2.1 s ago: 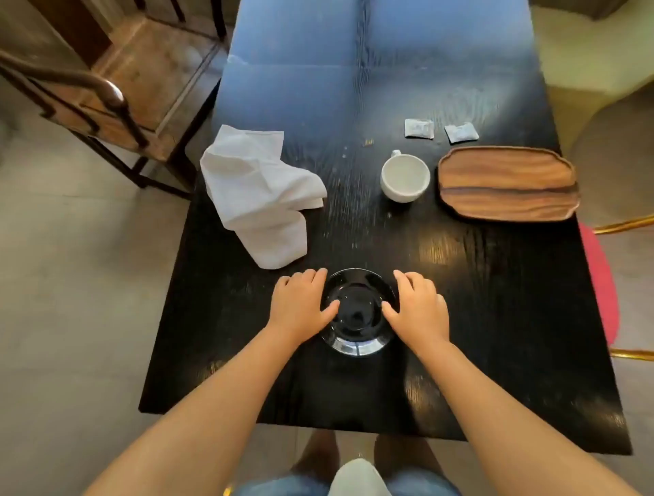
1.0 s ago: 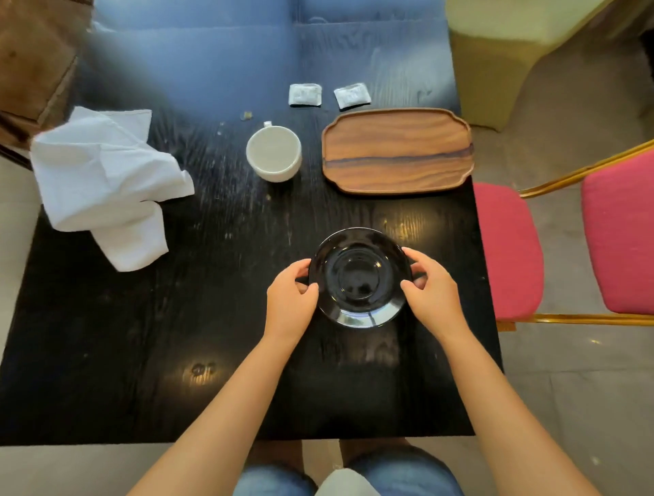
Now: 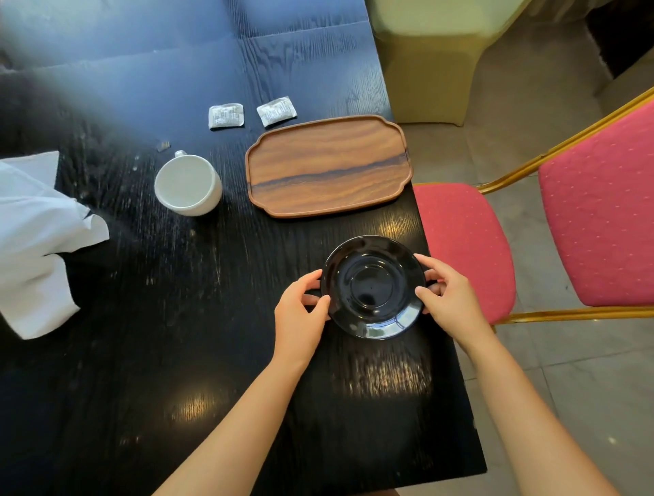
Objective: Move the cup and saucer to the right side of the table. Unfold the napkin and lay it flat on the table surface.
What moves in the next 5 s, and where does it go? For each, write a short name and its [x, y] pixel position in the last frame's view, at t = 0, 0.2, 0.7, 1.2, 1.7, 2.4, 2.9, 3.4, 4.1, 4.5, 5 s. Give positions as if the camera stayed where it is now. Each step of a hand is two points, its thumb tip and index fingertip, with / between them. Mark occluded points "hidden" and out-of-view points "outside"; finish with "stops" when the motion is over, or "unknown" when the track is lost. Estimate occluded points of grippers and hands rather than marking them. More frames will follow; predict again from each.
white cup: [188, 185] [188, 185] [188, 185] [193, 185] [203, 192] [337, 230] [377, 280] [377, 281] [377, 282] [392, 276] [392, 276]
left hand: [326, 298]/[321, 269] [328, 296]/[321, 267] [214, 242]/[192, 198] [191, 225]/[187, 206] [177, 206]/[178, 190] [307, 244]/[305, 217] [357, 289]/[353, 263] [357, 298]/[343, 269] [351, 301]/[332, 264] [204, 285]/[196, 257] outside
right hand: [421, 291]/[410, 253] [417, 289]/[411, 251] [279, 213]/[274, 174] [235, 208]/[228, 202] [230, 203]/[226, 201] [366, 227]/[355, 206] [408, 280]/[399, 259] [407, 280]/[401, 253] [411, 279]/[405, 256] [253, 269]/[249, 230] outside

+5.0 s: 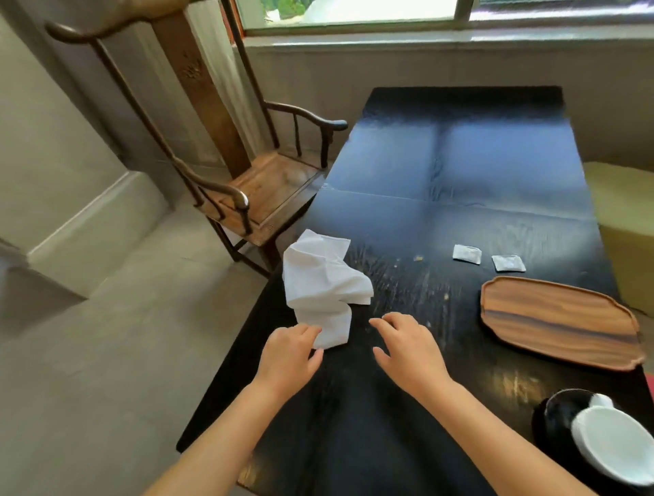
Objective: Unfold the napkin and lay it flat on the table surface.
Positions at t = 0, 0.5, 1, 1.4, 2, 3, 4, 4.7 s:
white cloth napkin: [322, 283] [325, 283] [323, 279] [307, 278] [313, 277] [387, 201] [349, 340] [353, 382]
left hand: [321, 347]/[319, 329] [311, 340]/[320, 318] [320, 319]/[320, 323] [299, 282]/[296, 276] [273, 195]/[275, 196] [267, 80]/[274, 84] [259, 402]/[262, 401] [236, 464]/[240, 460]
right hand: [370, 341]/[367, 310] [335, 361]/[333, 333] [321, 340]/[326, 336] [313, 269]/[315, 269] [337, 186]/[341, 191] [533, 81]/[523, 85] [415, 466]/[412, 460] outside

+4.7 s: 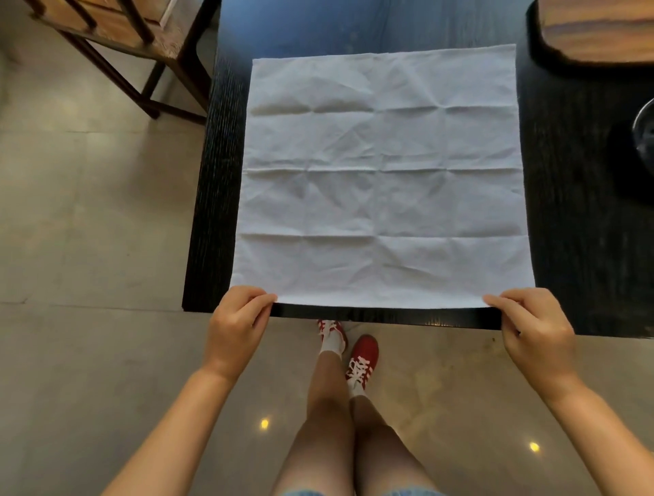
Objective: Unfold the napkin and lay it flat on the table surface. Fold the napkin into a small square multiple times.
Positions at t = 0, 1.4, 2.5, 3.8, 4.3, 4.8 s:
white cloth napkin: [380, 174] [378, 173] [377, 179] [375, 184] [372, 203] [378, 160]
left hand: [267, 299]/[269, 295] [362, 195]/[363, 156] [323, 109]/[322, 68] [300, 328]/[320, 286] [291, 300]/[306, 295] [280, 132]/[284, 131]
right hand: [512, 307]/[497, 297] [388, 188]/[392, 154] [434, 93]/[438, 57] [445, 332]/[435, 286] [459, 309]/[438, 299] [480, 141]/[472, 135]

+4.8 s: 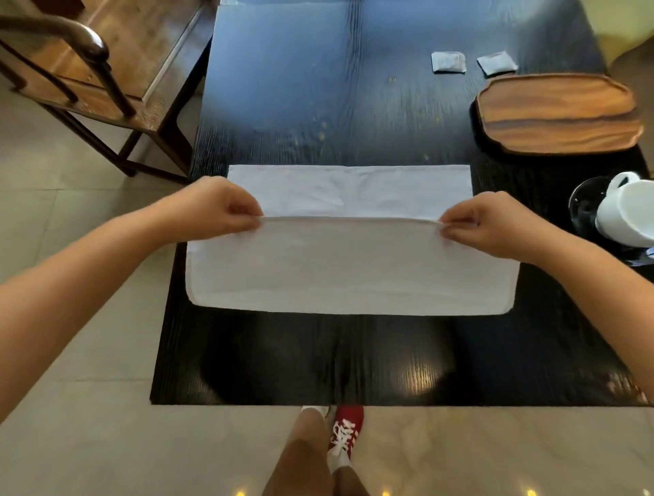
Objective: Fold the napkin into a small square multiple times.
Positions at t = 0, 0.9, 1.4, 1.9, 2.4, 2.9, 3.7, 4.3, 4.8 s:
white cloth napkin: [352, 245] [348, 223] [354, 267] [355, 293] stops
left hand: [257, 222]/[261, 220] [270, 163]/[271, 164] [272, 207]/[272, 207] [349, 264]/[350, 234] [305, 264]/[300, 229] [362, 320]/[345, 272] [305, 346]/[279, 286] [303, 358]/[278, 296] [427, 398]/[422, 341]
right hand: [442, 229]/[435, 222] [423, 164]/[419, 164] [435, 205]/[432, 209] [370, 259]/[368, 229] [435, 259]/[452, 226] [435, 260]/[452, 226] [329, 345]/[338, 298] [441, 346]/[448, 303] [498, 350]/[511, 340]

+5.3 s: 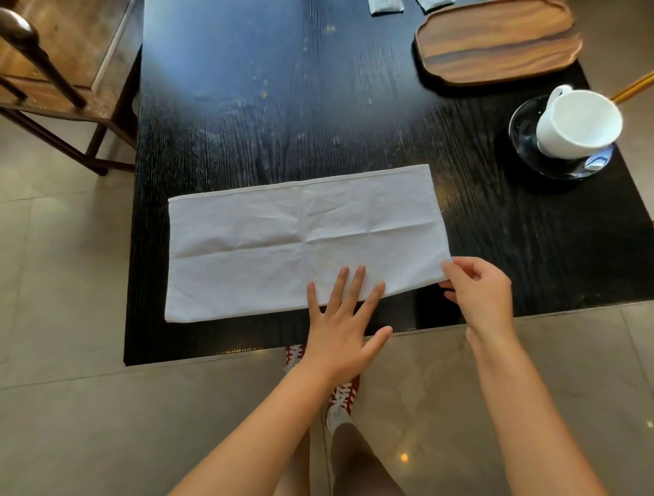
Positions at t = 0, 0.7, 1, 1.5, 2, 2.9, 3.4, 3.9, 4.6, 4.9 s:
white cloth napkin: [306, 242] [243, 236] [227, 241] [232, 249] [237, 251] [290, 267] [289, 268] [293, 269] [292, 269] [292, 279]
left hand: [389, 317]/[377, 276] [269, 183]/[270, 192] [191, 193]/[200, 196] [173, 225]/[178, 228] [170, 228]/[171, 227] [253, 260]/[236, 219] [258, 263]/[242, 219] [258, 264]/[243, 220] [245, 350]/[249, 332] [243, 354]/[248, 345]
right hand: [445, 259]/[442, 256] [251, 247]/[253, 250] [185, 271]/[186, 271] [169, 297]/[165, 292] [169, 312]/[174, 314] [302, 311]/[321, 271] [265, 250]/[263, 216] [336, 227]/[340, 192] [369, 339]/[340, 314] [364, 340]/[346, 325]

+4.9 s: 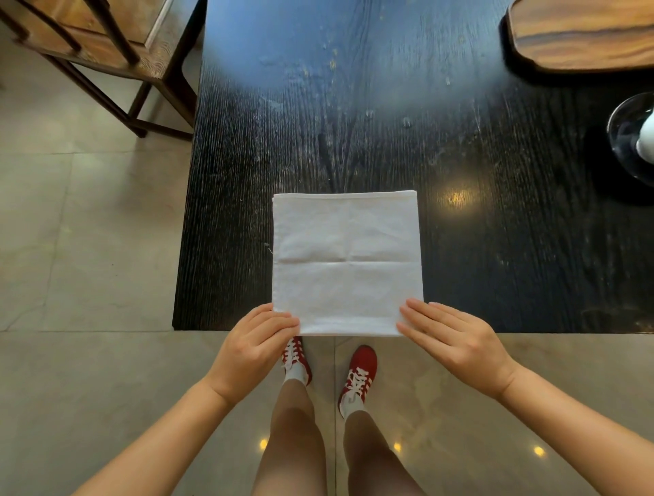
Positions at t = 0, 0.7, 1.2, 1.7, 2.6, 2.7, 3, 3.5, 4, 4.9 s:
white cloth napkin: [347, 263] [353, 247] [354, 241] [353, 238] [359, 244] [358, 249] [344, 271] [353, 263] [347, 232] [347, 218]
left hand: [291, 333]/[296, 325] [278, 263]/[279, 257] [293, 206]/[298, 206] [294, 197]/[291, 173] [325, 241]/[315, 197] [328, 235]/[320, 190] [375, 242]/[367, 197] [389, 242]/[391, 187] [308, 291]/[320, 254] [339, 213]/[329, 182]
right hand: [417, 336]/[401, 318] [440, 266]/[435, 262] [420, 206]/[417, 208] [420, 205]/[420, 195] [396, 270]/[412, 224] [393, 293]/[410, 249] [383, 349]/[384, 316] [390, 322]/[375, 310] [389, 256]/[383, 245] [354, 210]/[358, 172]

